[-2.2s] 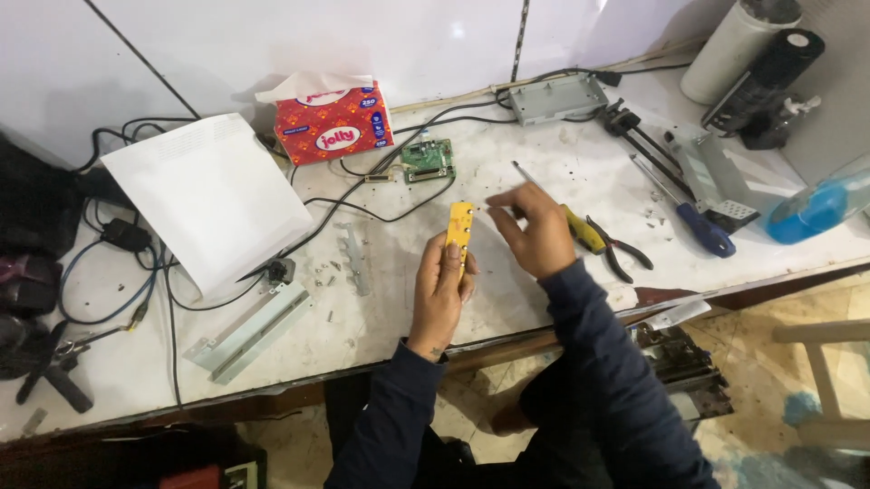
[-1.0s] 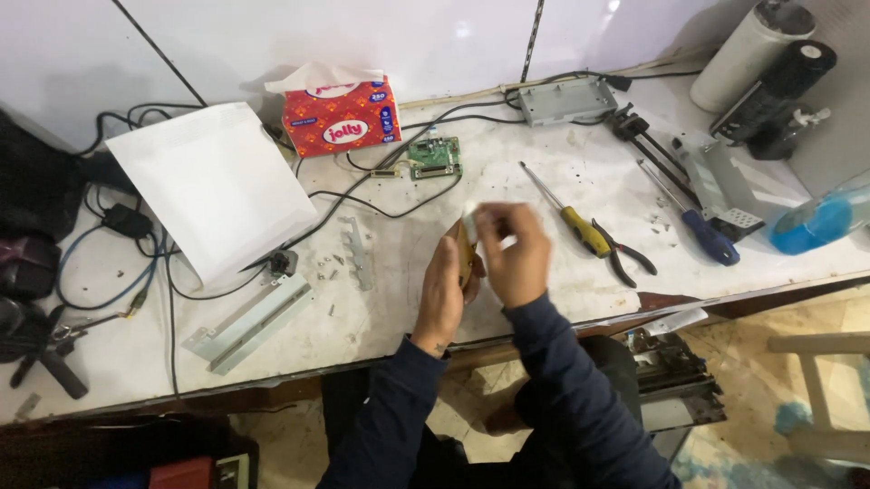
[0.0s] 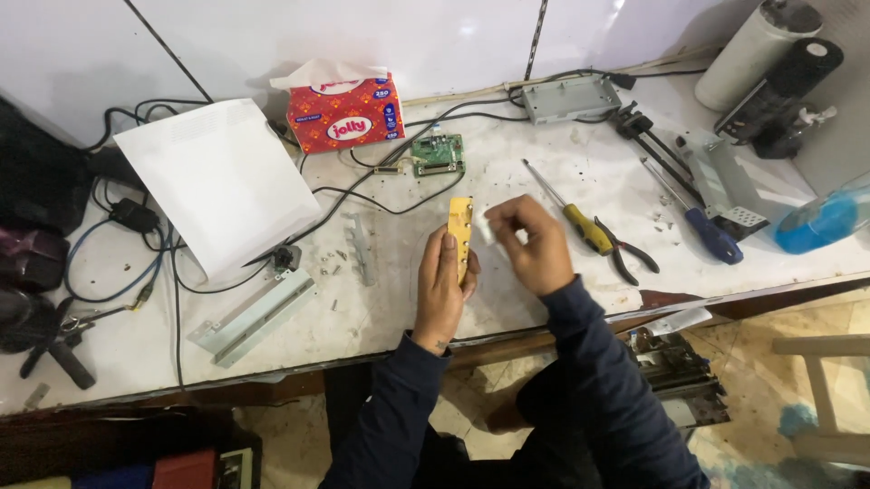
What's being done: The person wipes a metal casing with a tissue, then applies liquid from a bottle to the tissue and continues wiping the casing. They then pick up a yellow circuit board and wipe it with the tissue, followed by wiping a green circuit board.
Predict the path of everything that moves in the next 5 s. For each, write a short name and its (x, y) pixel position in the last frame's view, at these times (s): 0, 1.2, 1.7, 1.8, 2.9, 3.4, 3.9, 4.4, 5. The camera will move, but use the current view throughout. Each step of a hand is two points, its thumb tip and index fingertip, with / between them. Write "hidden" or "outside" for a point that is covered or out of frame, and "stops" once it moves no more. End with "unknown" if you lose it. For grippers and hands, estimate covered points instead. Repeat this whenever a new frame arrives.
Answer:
narrow yellow and green circuit board: (459, 239) (456, 239) (456, 243) (452, 244) (437, 245) (429, 249) (429, 249) (416, 249) (421, 248)
small crumpled white tissue: (484, 227) (464, 251) (468, 260) (465, 267) (466, 285) (476, 288) (478, 274) (452, 285) (465, 276)
left hand: (449, 237)/(467, 221) (442, 242)/(461, 236) (442, 243)/(464, 250) (437, 244)/(460, 252) (422, 246)/(445, 247) (412, 245)/(432, 245) (399, 251)/(431, 236) (394, 245)/(433, 234) (394, 244)/(434, 235)
right hand: (492, 221)/(491, 220) (476, 253)/(468, 249) (479, 263)/(468, 259) (482, 263)/(471, 258) (486, 292)/(467, 280) (494, 299)/(479, 290) (478, 285)/(480, 278) (462, 294)/(457, 291) (474, 288)/(473, 284)

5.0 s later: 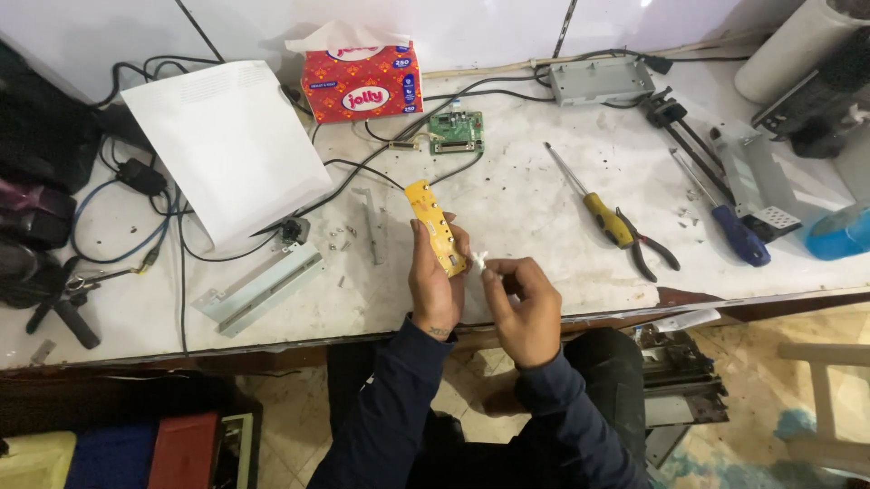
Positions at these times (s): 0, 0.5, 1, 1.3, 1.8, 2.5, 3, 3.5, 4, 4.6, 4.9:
narrow yellow and green circuit board: (436, 228) (444, 227) (460, 231) (464, 227) (465, 226) (474, 216) (480, 232) (478, 236) (459, 231) (455, 232) (450, 232)
small crumpled white tissue: (480, 261) (482, 272) (463, 263) (461, 258) (493, 243) (474, 220) (518, 187) (538, 180) (467, 257) (466, 271) (497, 268)
left hand: (409, 223)/(450, 216) (422, 219)/(454, 213) (444, 221)/(469, 197) (438, 218)/(481, 200) (451, 222)/(460, 203) (460, 220)/(472, 192) (474, 223)/(483, 188) (458, 221)/(487, 196) (430, 224)/(453, 194) (427, 225)/(449, 200) (414, 226)/(450, 198)
right hand: (489, 273)/(488, 270) (493, 286)/(487, 272) (464, 283)/(463, 265) (462, 279)/(457, 264) (494, 258)/(488, 238) (479, 229)/(472, 224) (521, 196)/(519, 190) (539, 190)/(540, 188) (468, 274)/(460, 260) (466, 294)/(464, 282) (506, 274)/(504, 273)

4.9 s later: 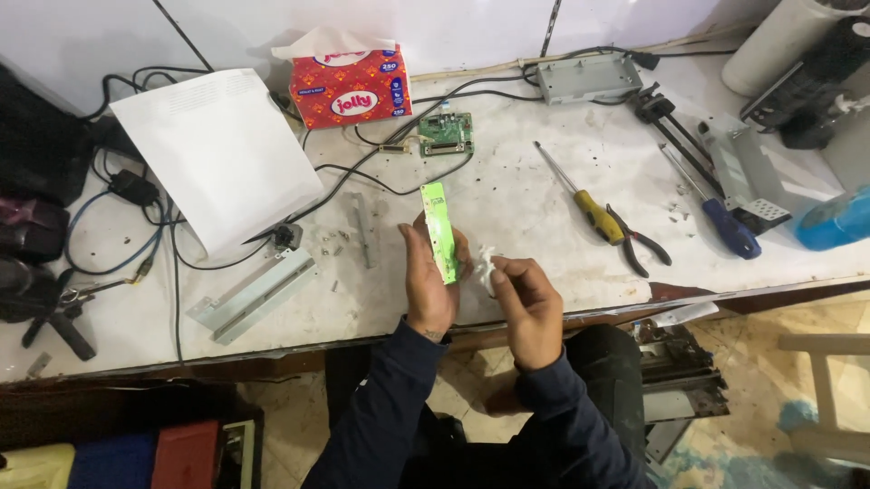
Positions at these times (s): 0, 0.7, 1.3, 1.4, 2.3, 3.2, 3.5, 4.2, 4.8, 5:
narrow yellow and green circuit board: (439, 234) (453, 235) (454, 234) (455, 234) (466, 238) (460, 236) (460, 235) stops
small crumpled white tissue: (485, 268) (474, 250) (481, 252) (490, 261) (518, 248) (486, 250) (467, 251) (473, 226) (471, 240) (463, 238)
left hand: (402, 228)/(438, 199) (413, 231)/(459, 202) (415, 232)/(461, 210) (416, 232)/(463, 212) (429, 227)/(470, 232) (442, 220)/(463, 228) (435, 220)/(454, 200) (439, 235)/(478, 214) (438, 239)/(466, 212) (438, 235)/(467, 207)
right hand: (495, 274)/(493, 272) (479, 252)/(477, 249) (481, 255)/(485, 244) (473, 253)/(474, 244) (525, 232)/(520, 231) (491, 252)/(492, 247) (468, 260)/(470, 252) (471, 246)/(465, 233) (466, 243)/(474, 225) (471, 238)/(473, 234)

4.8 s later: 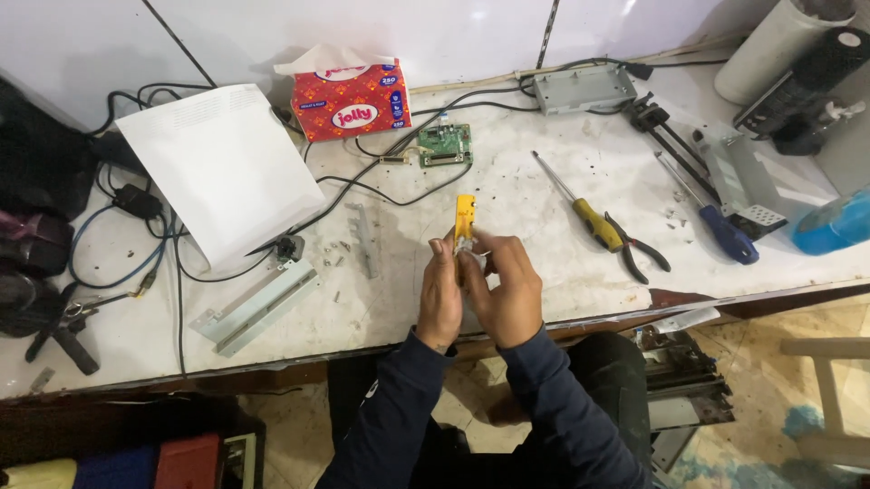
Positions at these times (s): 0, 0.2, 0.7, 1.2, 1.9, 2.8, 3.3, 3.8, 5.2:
narrow yellow and green circuit board: (464, 236) (461, 239) (464, 240) (462, 241) (463, 246) (442, 244) (437, 243) (444, 244) (454, 246)
small crumpled white tissue: (470, 250) (463, 249) hidden hidden (508, 250) (475, 280) (447, 286) (492, 267) (511, 260)
left hand: (438, 250)/(466, 222) (438, 246)/(466, 217) (449, 242)/(464, 223) (446, 236)/(474, 225) (442, 234)/(464, 217) (428, 238)/(447, 227) (422, 239)/(441, 226) (424, 237)/(449, 218) (449, 239)/(458, 237)
right hand: (465, 253)/(474, 236) (471, 248)/(472, 244) (471, 237)/(471, 234) (493, 225)/(496, 226) (519, 234)/(520, 234) (476, 286)/(478, 285) (453, 291)/(450, 286) (497, 275)/(498, 271) (514, 260)/(509, 248)

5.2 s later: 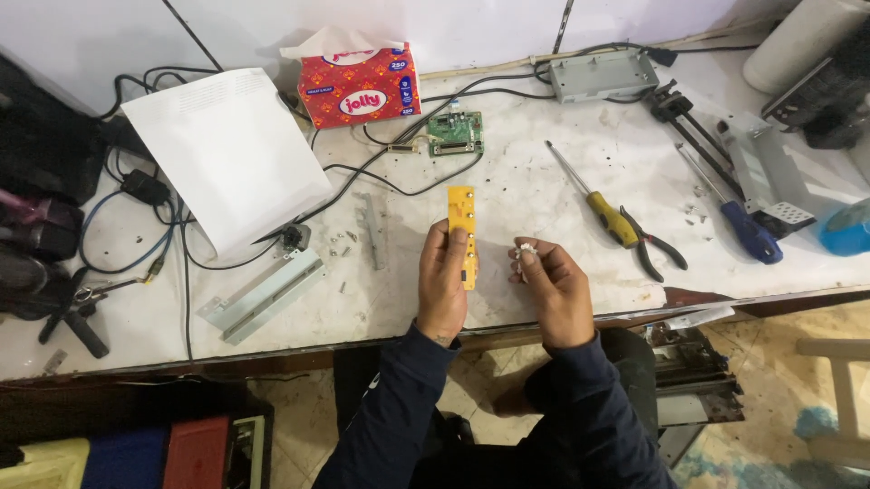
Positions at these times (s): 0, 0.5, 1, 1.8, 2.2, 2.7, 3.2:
narrow yellow and green circuit board: (464, 238) (468, 244) (483, 244) (502, 241) (500, 228) (501, 214) (496, 211)
small crumpled white tissue: (522, 254) (517, 258) (507, 279) (531, 272) (539, 264) (522, 202) hidden
left hand: (459, 230)/(467, 229) (456, 231)/(472, 249) (475, 233)/(480, 248) (459, 215)/(443, 212) (502, 226)/(505, 227) (503, 222)/(507, 204) (496, 221)/(498, 203)
right hand: (525, 254)/(521, 241) (516, 260)/(508, 254) (480, 276)/(486, 275) (506, 262)/(504, 269) (521, 256)/(516, 245) (523, 212)/(532, 201) (512, 198)/(515, 192)

